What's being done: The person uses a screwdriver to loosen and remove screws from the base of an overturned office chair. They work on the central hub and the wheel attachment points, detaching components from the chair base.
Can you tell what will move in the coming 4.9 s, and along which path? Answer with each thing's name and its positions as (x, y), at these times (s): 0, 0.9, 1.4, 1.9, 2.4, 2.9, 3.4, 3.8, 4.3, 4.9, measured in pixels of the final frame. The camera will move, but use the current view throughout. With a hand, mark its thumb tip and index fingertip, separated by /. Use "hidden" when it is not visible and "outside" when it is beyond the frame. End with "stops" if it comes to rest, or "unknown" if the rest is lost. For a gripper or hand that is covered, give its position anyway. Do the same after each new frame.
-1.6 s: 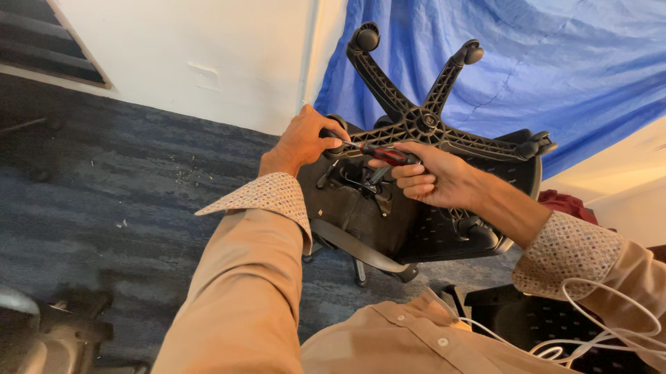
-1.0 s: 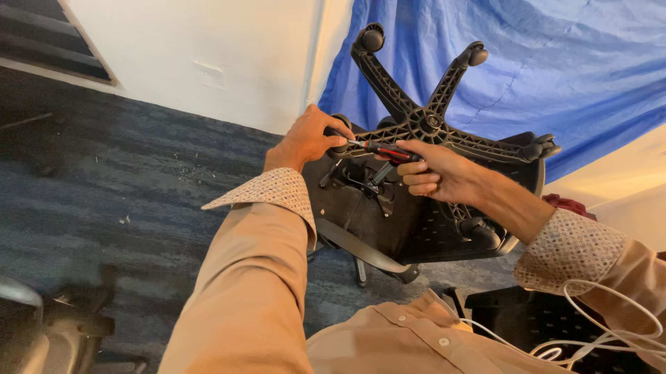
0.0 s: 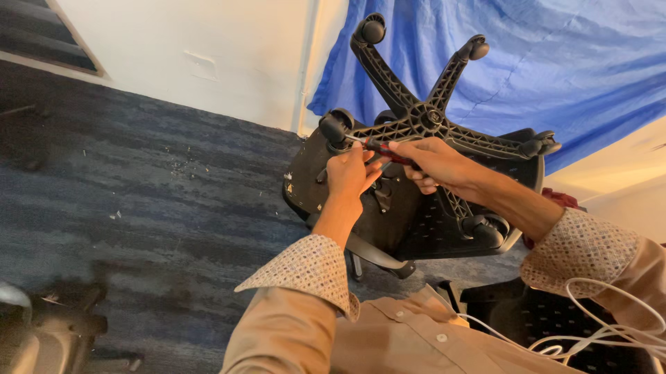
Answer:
red and black screwdriver: (383, 149) (382, 148) (384, 147) (387, 142) (388, 144) (391, 140) stops
left hand: (360, 142)/(372, 145) (359, 133)/(370, 129) (366, 141)/(372, 129) (384, 129)/(380, 139) (380, 124)/(378, 130) (379, 128)/(382, 127) (395, 123)/(393, 128) (394, 126)/(387, 140) (385, 128)/(392, 130) (385, 129)/(396, 123)
right hand: (394, 144)/(398, 169) (399, 142)/(393, 164) (394, 165)/(396, 145) (393, 167)/(405, 143) (405, 134)/(385, 165) (406, 132)/(394, 159) (405, 152)/(408, 146) (408, 135)/(407, 166) (411, 134)/(401, 165) (411, 131)/(422, 160)

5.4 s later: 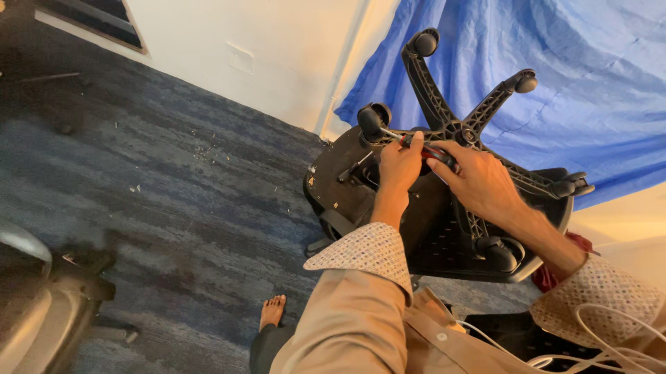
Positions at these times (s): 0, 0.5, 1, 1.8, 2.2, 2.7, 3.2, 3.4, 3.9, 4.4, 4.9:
left hand: (421, 132)/(422, 141) (422, 138)/(413, 154) (416, 136)/(413, 143) (421, 135)/(413, 145) (413, 135)/(423, 133) (424, 138)/(416, 155) (419, 134)/(416, 140) (424, 139)/(413, 156) (415, 142)/(414, 145) (410, 144)/(416, 134) (419, 140)/(409, 153)
right hand: (432, 163)/(433, 144) (438, 154)/(434, 154) (440, 148)/(424, 171) (445, 143)/(419, 172) (436, 152)/(430, 172) (430, 176)/(434, 147) (447, 147)/(425, 169) (428, 183)/(433, 154) (442, 147)/(423, 173) (434, 153)/(436, 180) (432, 166)/(432, 148)

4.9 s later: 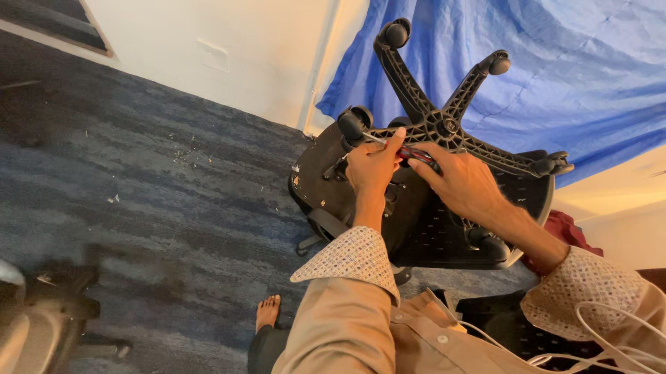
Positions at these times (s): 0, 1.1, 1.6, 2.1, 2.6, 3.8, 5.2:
left hand: (400, 136)/(391, 149) (396, 138)/(394, 138) (392, 138)/(401, 137) (400, 136)/(392, 154) (399, 138)/(394, 145) (387, 143)/(393, 131) (391, 146)/(394, 141)
right hand: (414, 163)/(413, 144) (422, 147)/(402, 174) (414, 154)/(416, 180) (411, 177)/(412, 148) (425, 151)/(398, 178) (415, 151)/(400, 175) (420, 166)/(407, 182)

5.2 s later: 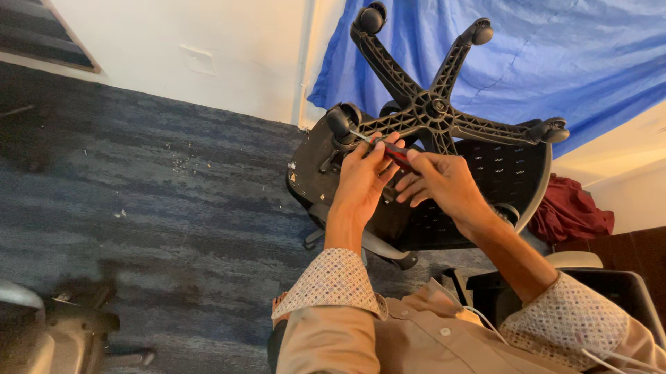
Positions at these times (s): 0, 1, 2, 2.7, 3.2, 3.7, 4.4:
red and black screwdriver: (391, 152) (396, 153) (459, 163) (468, 201) (490, 218) (444, 227) (418, 217)
left hand: (381, 137)/(384, 131) (386, 134)/(376, 150) (349, 116)/(342, 123) (440, 204)/(439, 212) (383, 182)/(386, 199) (351, 165)/(358, 170) (389, 194)/(361, 167)
right hand: (413, 154)/(401, 171) (398, 176)/(407, 145) (494, 169)/(486, 173) (494, 184)/(473, 193) (512, 193)/(501, 197) (462, 211)/(458, 218) (434, 208)/(437, 199)

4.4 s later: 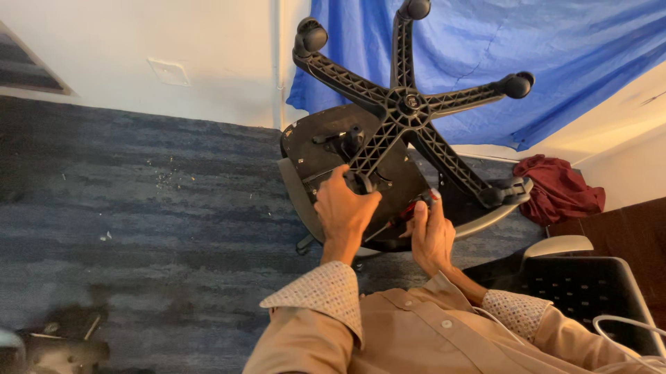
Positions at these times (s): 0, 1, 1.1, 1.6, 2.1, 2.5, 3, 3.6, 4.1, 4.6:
red and black screwdriver: (406, 214) (427, 145) (423, 145) (407, 137) (403, 146) (409, 145) (409, 155) (413, 153) (425, 158) (435, 158)
left hand: (374, 195)/(343, 169) (404, 216)/(391, 189) (408, 205)/(383, 192) (413, 144)/(406, 137) (421, 160)/(400, 137) (417, 155)/(413, 145) (428, 160)/(412, 155) (429, 157)/(414, 148) (443, 168)/(421, 160) (444, 167)/(438, 157)
right hand: (420, 204)/(423, 194) (449, 119)/(438, 128) (441, 119)/(431, 127) (413, 132)/(413, 127) (408, 135)/(417, 117) (413, 140)/(409, 112) (406, 141)/(433, 132) (411, 143)/(440, 132) (436, 154)/(442, 127) (442, 158)/(447, 132)

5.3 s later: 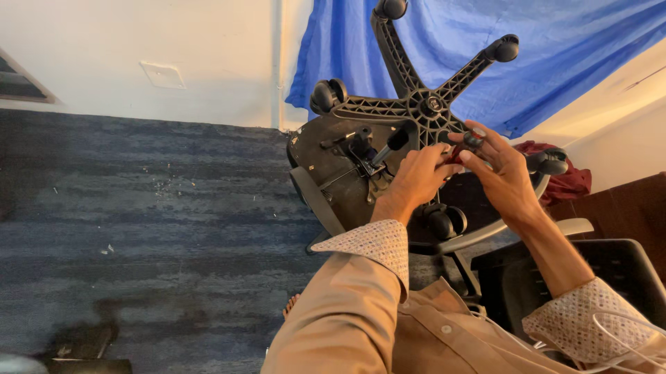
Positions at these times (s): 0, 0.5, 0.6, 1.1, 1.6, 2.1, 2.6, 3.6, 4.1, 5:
right hand: (464, 155)/(465, 125) (457, 149)/(464, 125) (466, 150)/(463, 122) (452, 153)/(464, 145) (458, 156)/(473, 145) (468, 156)/(470, 136) (468, 153)/(465, 126) (453, 149)/(467, 142) (456, 148)/(471, 135) (454, 145)/(478, 133)

